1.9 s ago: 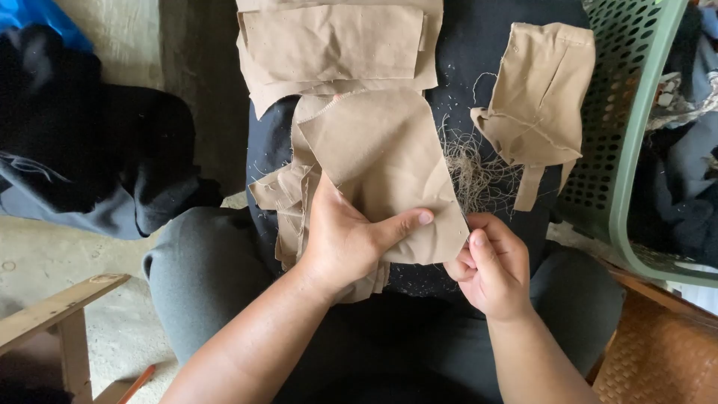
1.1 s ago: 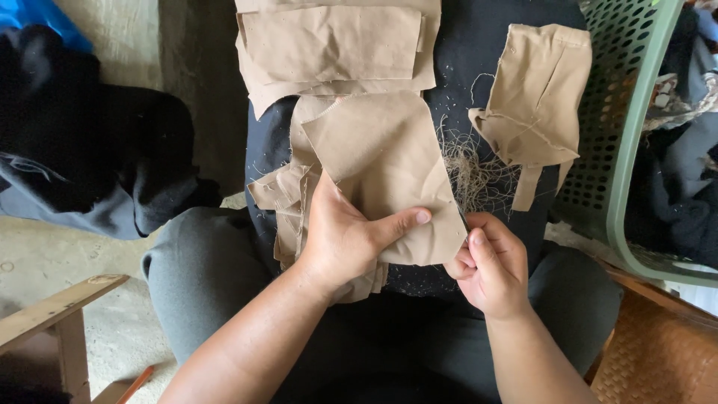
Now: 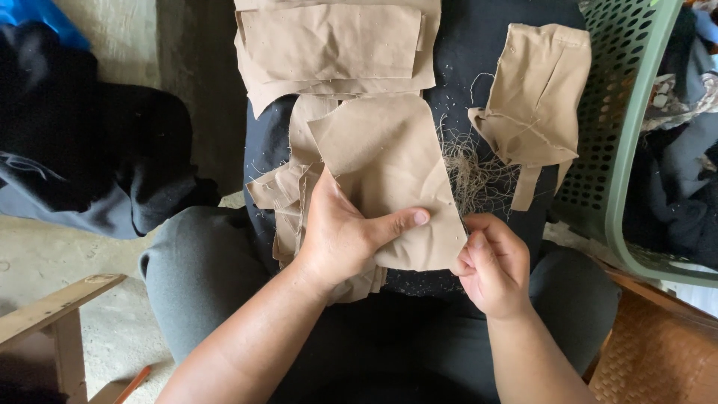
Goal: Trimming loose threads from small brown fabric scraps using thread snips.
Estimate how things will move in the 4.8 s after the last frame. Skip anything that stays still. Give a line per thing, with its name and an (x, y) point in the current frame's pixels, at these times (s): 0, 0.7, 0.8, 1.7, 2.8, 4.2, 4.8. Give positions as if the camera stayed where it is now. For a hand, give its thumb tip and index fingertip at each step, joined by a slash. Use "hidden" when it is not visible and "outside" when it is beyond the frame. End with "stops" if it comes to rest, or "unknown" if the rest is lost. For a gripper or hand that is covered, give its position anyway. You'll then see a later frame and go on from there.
small brown fabric piece: (387, 178) (388, 179) (389, 179) (389, 175) (384, 173) (422, 196) (428, 206)
metal thread snips: hidden hidden hidden (466, 217) hidden (524, 208) (517, 208)
left hand: (432, 213)/(386, 135) (437, 210)/(392, 136) (437, 210)/(391, 140) (439, 206)/(394, 142) (433, 211)/(393, 145) (458, 238)/(428, 168) (453, 245)/(432, 182)
right hand: (472, 235)/(451, 229) (471, 235)/(451, 229) (472, 234)/(451, 229) (478, 230)/(460, 224) (473, 235)/(452, 227) (490, 220)/(484, 216) (480, 217)/(478, 216)

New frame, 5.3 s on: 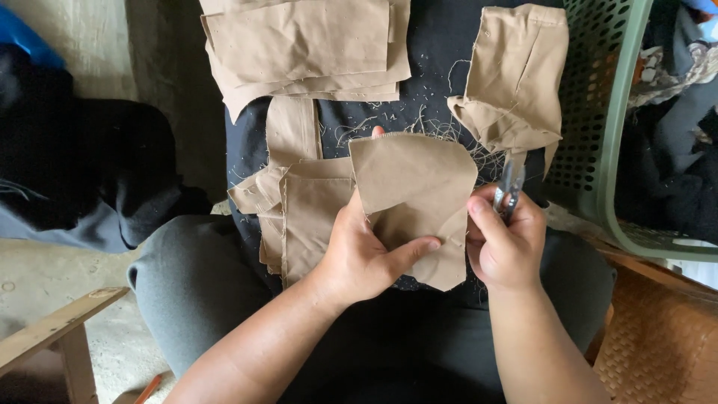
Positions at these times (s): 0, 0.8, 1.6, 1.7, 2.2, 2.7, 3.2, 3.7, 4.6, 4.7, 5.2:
small brown fabric piece: (415, 204) (402, 194) (393, 189) (396, 187) (395, 192) (388, 194) (387, 190) stops
metal thread snips: (508, 191) (496, 198) (481, 227) (481, 227) (475, 224) (463, 236) (466, 227) (459, 227) (447, 227) stops
left hand: (434, 241)/(409, 180) (430, 233)/(400, 168) (419, 212)/(404, 184) (418, 211)/(404, 181) (429, 211)/(396, 163) (411, 196)/(386, 169) (437, 225)/(428, 207) (417, 213)/(411, 198) (422, 219)/(416, 200) stops
right hand: (470, 203)/(465, 203) (512, 196)/(468, 190) (438, 226)/(442, 228) (439, 227)/(442, 229) (444, 225)/(442, 235) (475, 241)/(437, 243) (471, 244)/(462, 214) (458, 243)/(449, 230) (451, 234)/(453, 221) stops

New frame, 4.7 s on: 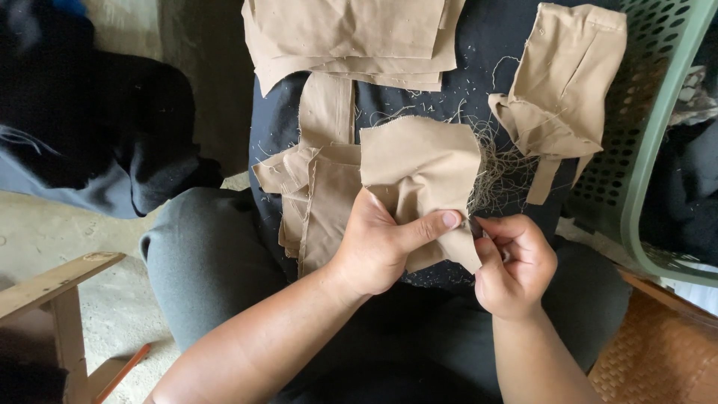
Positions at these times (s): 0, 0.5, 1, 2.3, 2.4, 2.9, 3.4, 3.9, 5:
left hand: (467, 218)/(459, 199) (465, 218)/(456, 195) (458, 210)/(448, 192) (458, 219)/(454, 186) (457, 218)/(452, 185) (451, 213)/(448, 190) (460, 206)/(454, 177) (459, 215)/(456, 183) (457, 221)/(453, 193)
right hand: (479, 237)/(479, 222) (479, 234)/(479, 221) (479, 229)/(478, 221) (480, 232)/(479, 222) (480, 232)/(479, 222) (479, 232)/(479, 223) (484, 226)/(485, 218) (486, 228)/(486, 220) (492, 223)/(492, 218)

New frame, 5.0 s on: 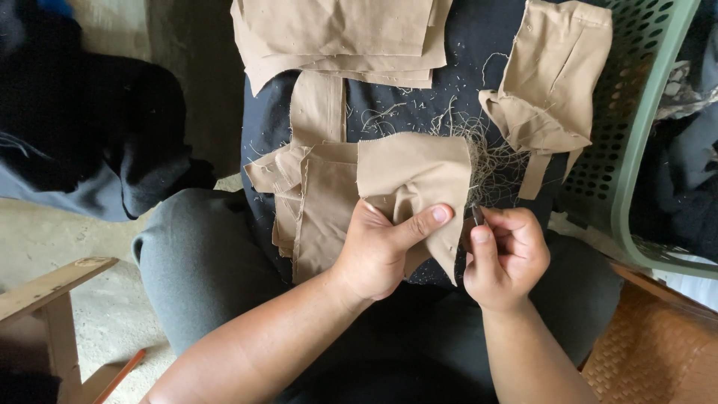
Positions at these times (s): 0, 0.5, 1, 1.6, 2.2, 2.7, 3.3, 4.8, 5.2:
small brown fabric piece: (418, 189) (426, 194) (429, 194) (430, 197) (451, 205) (451, 214) (454, 215) (447, 203) (442, 199)
metal thread snips: (478, 215) (484, 217) (483, 218) (483, 216) (523, 223) (531, 216) (543, 210) (523, 217) (525, 213)
left hand: (448, 217)/(445, 190) (453, 222)/(452, 190) (453, 223)/(454, 193) (456, 222)/(458, 197) (474, 246)/(473, 213) (449, 209)/(453, 212) (459, 213)/(464, 220) (449, 198)/(453, 206) (444, 197)/(447, 203)
right hand: (484, 219)/(483, 214) (491, 222)/(491, 216) (491, 223)/(490, 217) (489, 225)/(489, 214) (496, 226)/(499, 213) (501, 234)/(498, 202) (506, 216)/(505, 206) (482, 223)/(487, 219) (489, 219)/(488, 220)

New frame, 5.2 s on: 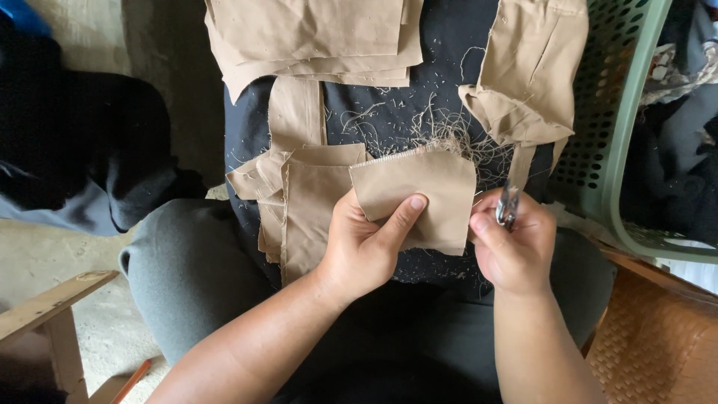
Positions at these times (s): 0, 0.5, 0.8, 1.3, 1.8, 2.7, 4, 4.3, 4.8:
small brown fabric piece: (418, 196) (419, 196) (416, 194) (414, 192) (411, 189) (398, 181) (392, 181) (393, 181) (399, 184)
metal thread snips: (507, 205) (504, 205) (517, 199) (514, 201) (515, 202) (483, 213) (474, 219) (472, 217) (472, 209)
left hand: (421, 193)/(424, 200) (422, 192)/(425, 196) (419, 190)/(423, 194) (420, 190)/(423, 192) (414, 186)/(416, 188) (397, 171)/(391, 167) (396, 171)/(386, 148) (390, 182)/(372, 123) (395, 185)/(382, 130)
right hand: (472, 214)/(471, 214) (470, 213)/(470, 214) (484, 209)/(482, 207) (484, 211)/(477, 204) (481, 216)/(475, 208) (482, 222)/(476, 199) (470, 219)/(470, 205) (470, 224)/(470, 206) (478, 221)/(476, 203)

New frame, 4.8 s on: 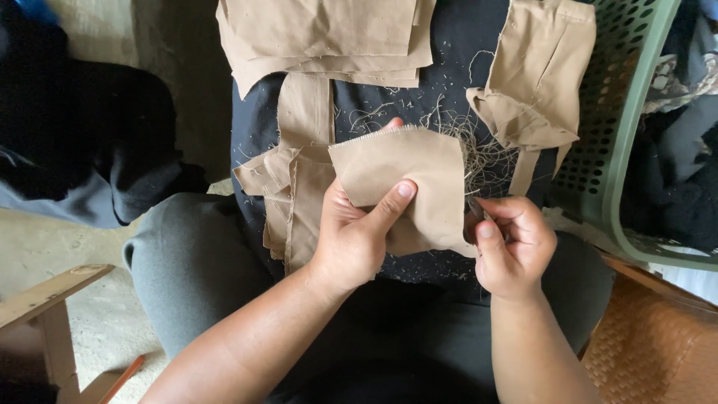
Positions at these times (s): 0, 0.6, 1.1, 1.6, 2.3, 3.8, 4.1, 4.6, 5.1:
small brown fabric piece: (409, 184) (414, 189) (416, 191) (418, 194) (421, 197) (433, 218) (437, 213) (450, 228) (447, 225)
metal thread snips: (478, 211) (477, 213) (479, 213) (486, 211) (488, 211) (486, 209) (510, 204) (531, 223) (530, 217)
left hand: (407, 184)/(394, 129) (414, 188)/(403, 135) (415, 190)/(403, 132) (416, 194)/(404, 132) (421, 198)/(409, 134) (440, 194)/(432, 183) (448, 204)/(443, 203) (461, 230)/(467, 228) (434, 198)/(453, 174)
right hand: (484, 222)/(482, 205) (485, 225)/(483, 207) (485, 225)/(485, 206) (494, 224)/(491, 205) (496, 223)/(491, 207) (491, 217)/(488, 204) (522, 215)/(509, 191) (490, 217)/(497, 215) (494, 213)/(495, 204)

